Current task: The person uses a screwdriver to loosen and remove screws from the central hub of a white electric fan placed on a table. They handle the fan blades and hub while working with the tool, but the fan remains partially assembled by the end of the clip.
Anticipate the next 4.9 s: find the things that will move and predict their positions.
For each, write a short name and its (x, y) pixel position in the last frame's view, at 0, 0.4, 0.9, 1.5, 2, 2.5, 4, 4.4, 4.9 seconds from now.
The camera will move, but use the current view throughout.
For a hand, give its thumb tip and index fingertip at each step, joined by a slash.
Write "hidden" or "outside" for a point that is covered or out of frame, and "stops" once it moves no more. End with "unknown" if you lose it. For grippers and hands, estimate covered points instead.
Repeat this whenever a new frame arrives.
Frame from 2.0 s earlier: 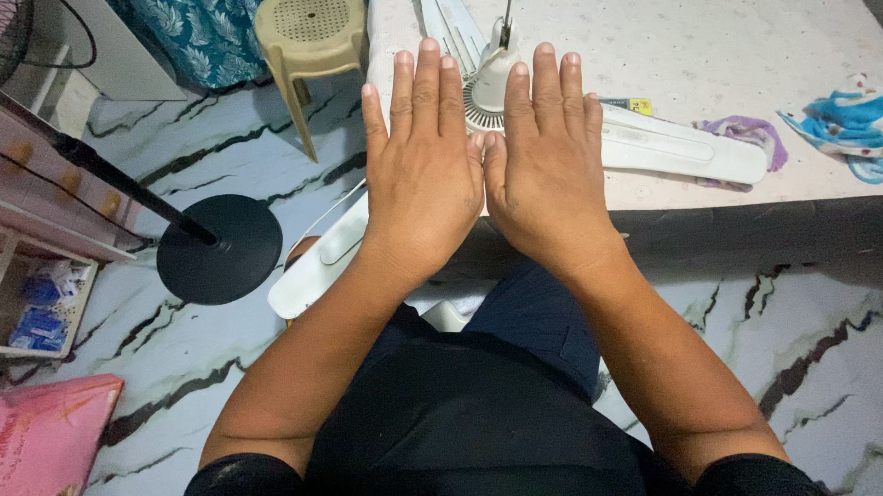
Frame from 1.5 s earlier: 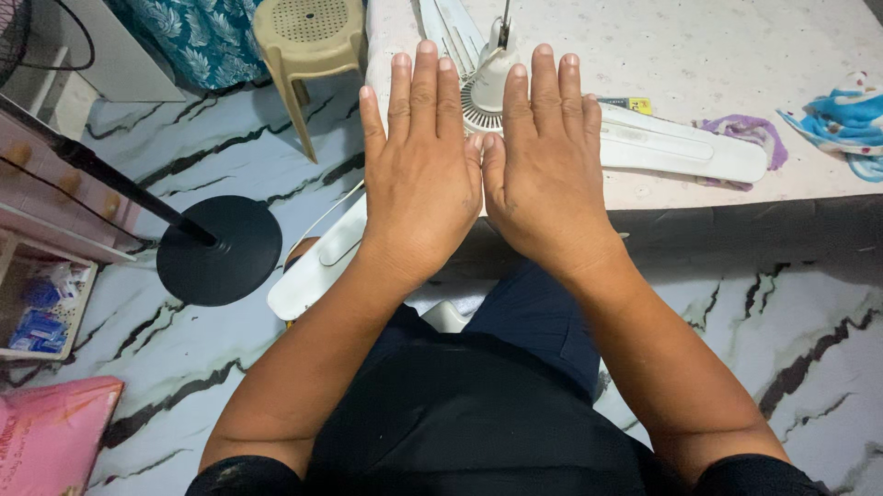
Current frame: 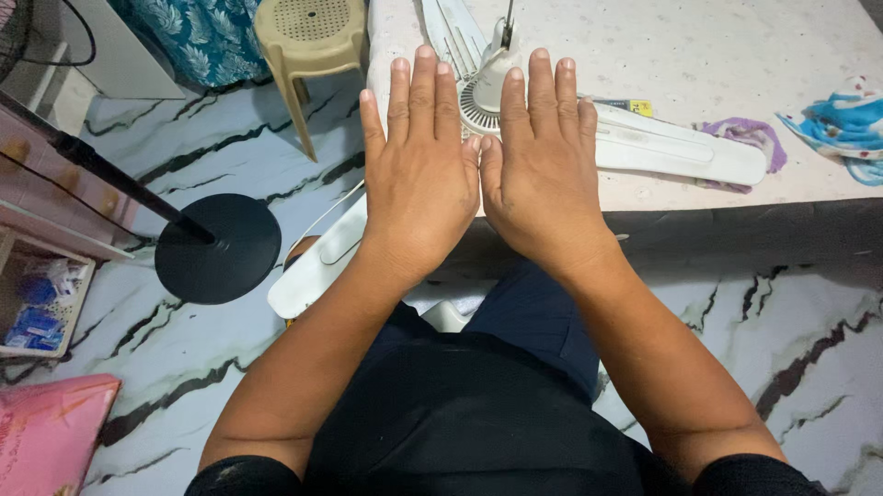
white three-blade fan: (493, 106) (493, 106) (493, 106) (493, 106) (493, 106) (493, 106) (493, 106) (474, 112) (476, 118)
left hand: (474, 138)/(440, 66) (473, 140)/(440, 68) (474, 139)/(441, 68) (473, 145)/(440, 78) (473, 147)/(439, 79) (472, 150)/(439, 79) (431, 158)/(419, 135) (450, 206)/(415, 149) (448, 200)/(413, 146)
right hand: (491, 142)/(517, 76) (489, 143)/(516, 75) (488, 144)/(518, 75) (487, 149)/(513, 85) (488, 151)/(512, 86) (487, 151)/(514, 87) (568, 130)/(576, 116) (546, 155)/(569, 128) (584, 141)/(590, 135)

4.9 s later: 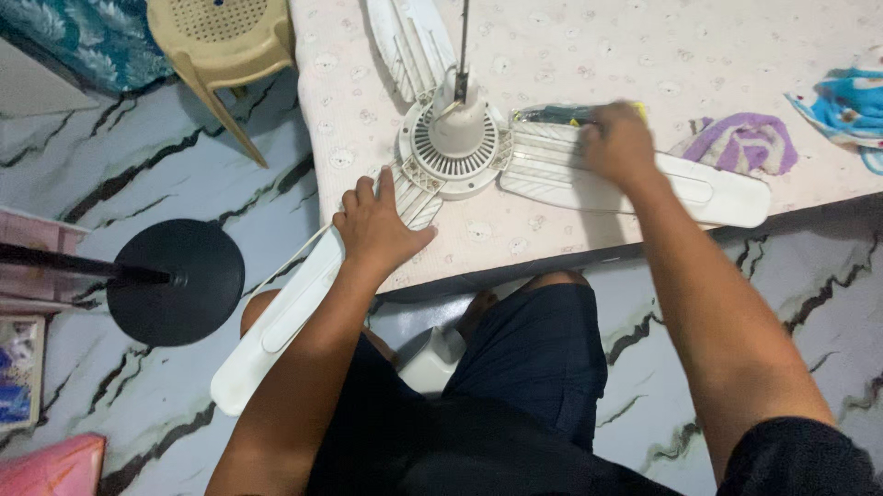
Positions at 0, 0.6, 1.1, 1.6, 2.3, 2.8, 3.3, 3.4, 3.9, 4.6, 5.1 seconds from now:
clear plastic tool set pack: (577, 117) (581, 115) (630, 53) (554, 203) (526, 222) (523, 277) (516, 228) (512, 269) (426, 264) (419, 238) (408, 240)
left hand: (432, 233)/(381, 169) (437, 237)/(392, 175) (430, 220)/(390, 160) (435, 226)/(394, 158) (473, 210)/(476, 183) (454, 246)/(477, 245) (448, 238)/(390, 186) (451, 232)/(441, 193) (377, 206)/(429, 177) (370, 211)/(421, 174) (363, 221)/(418, 180)
right hand: (586, 130)/(592, 116) (584, 122)/(599, 109) (665, 26)/outside (584, 173)/(572, 162) (557, 201)/(558, 177) (606, 222)/(537, 196) (559, 263)/(567, 183) (519, 270)/(543, 202) (502, 284)/(498, 260) (496, 265)/(499, 243) (466, 287)/(496, 261)

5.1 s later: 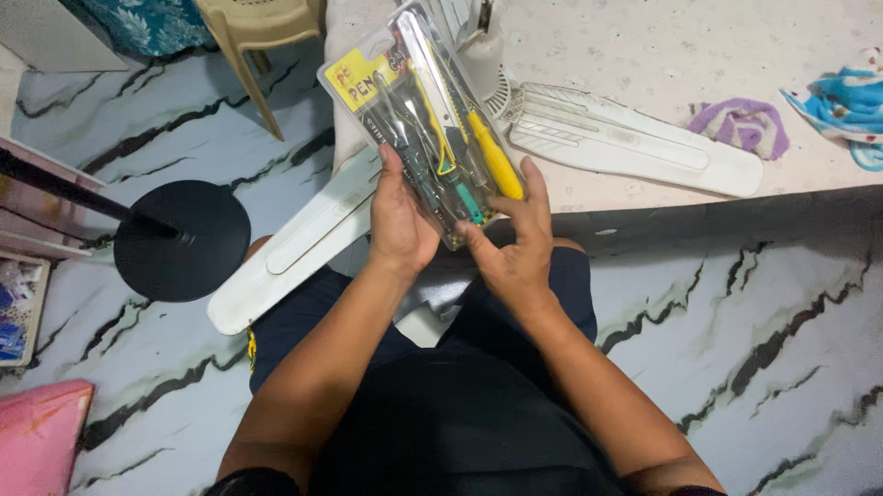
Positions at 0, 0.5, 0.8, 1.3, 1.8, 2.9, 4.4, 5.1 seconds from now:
clear plastic tool set pack: (422, 124) (421, 125) (409, 121) (417, 152) (402, 177) (373, 146) (618, 105) (573, 56)
dark green-handled screwdriver: hidden hidden hidden hidden hidden (525, 165) (632, 217) (606, 117)
left hand: (379, 148)/(430, 125) (380, 151)/(432, 126) (368, 148)/(420, 122) (375, 169)/(422, 148) (372, 201)/(413, 181) (339, 152)/(383, 129) (454, 170)/(471, 161) (427, 129)/(434, 119)
right hand: (463, 226)/(493, 202) (470, 225)/(480, 226) (449, 235)/(465, 204) (451, 233)/(463, 202) (426, 244)/(437, 209) (555, 158)/(534, 150) (693, 130)/(671, 129) (622, 58)/(617, 74)

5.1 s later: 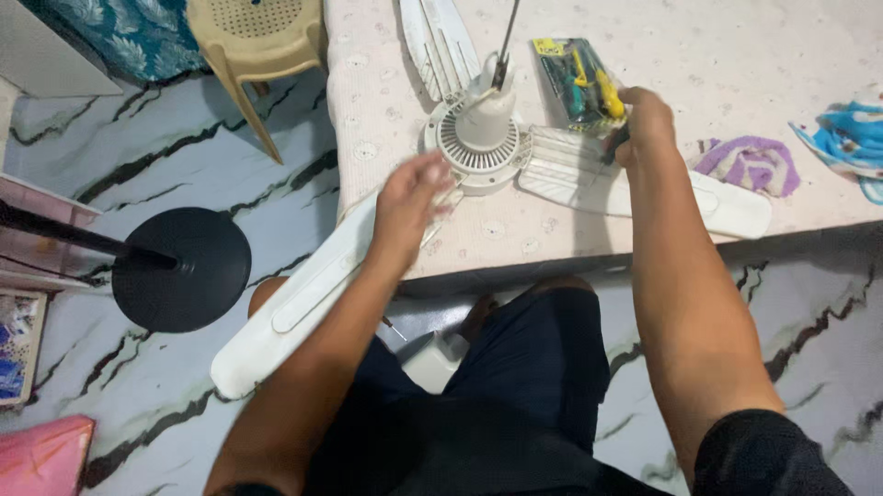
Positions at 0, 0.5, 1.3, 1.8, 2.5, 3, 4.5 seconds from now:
white three-blade fan: (477, 143) (479, 155) (480, 141) (511, 150) (479, 132) (478, 156) (481, 159)
dark green-handled screwdriver: (613, 146) (586, 155) (581, 266) (532, 258) (515, 205) (544, 195) (551, 147)
left hand: (434, 171)/(439, 156) (514, 109)/(492, 59) (515, 119)/(507, 78) (566, 204)/(600, 167) (539, 138)/(556, 95) (498, 101)/(486, 60) (497, 123)/(488, 97)
right hand: (629, 88)/(623, 103) (612, 133)/(622, 111) (601, 198)/(586, 189) (568, 124)/(534, 124) (530, 84)/(491, 105) (556, 128)/(538, 136) (569, 132)/(578, 116)

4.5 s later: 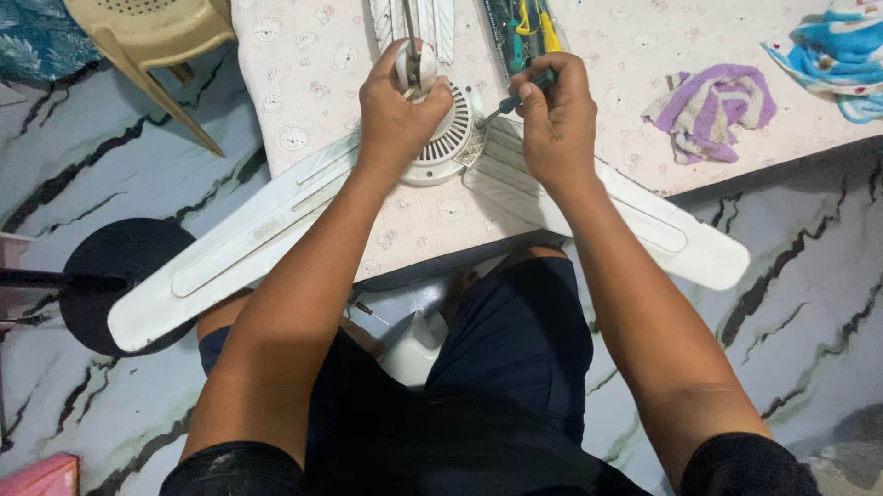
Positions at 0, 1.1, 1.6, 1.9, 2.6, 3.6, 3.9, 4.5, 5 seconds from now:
left hand: (442, 83)/(427, 52) (450, 69)/(436, 43) (461, 70)/(446, 52) (463, 66)/(446, 49) (459, 69)/(445, 51) (449, 69)/(432, 43) (442, 60)/(421, 44) stops
right hand: (526, 84)/(534, 63) (503, 62)/(485, 63) (517, 29)/(492, 15) (516, 50)/(492, 19) (524, 40)/(504, 13) (528, 105)/(515, 90) (508, 101)/(508, 87) (502, 104)/(504, 92) (505, 110)/(497, 100)

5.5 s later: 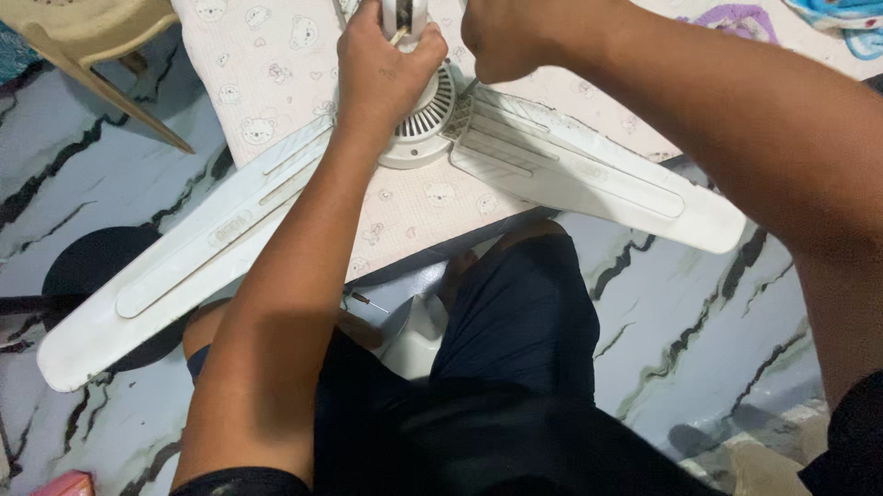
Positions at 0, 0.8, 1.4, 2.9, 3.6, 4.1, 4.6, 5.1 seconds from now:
white three-blade fan: (411, 110) (410, 103) (415, 100) (421, 102) stops
dark green-handled screwdriver: (475, 84) (485, 94) (485, 97) hidden (498, 85) (519, 63) (513, 107) (511, 109)
left hand: (434, 31)/(410, 7) (455, 43)/(437, 21) (465, 54)/(445, 18) (479, 74)/(463, 33) (458, 39)/(444, 8) (464, 50)/(447, 17) (462, 38)/(445, 4) (460, 38)/(445, 2)
right hand: (497, 65)/(496, 57) (497, 82)/(530, 80) (516, 85)/(522, 86) (522, 96)/(538, 92) (522, 91)/(536, 71) (531, 77)/(548, 59) (522, 116)/(521, 102) (516, 119)/(519, 103)

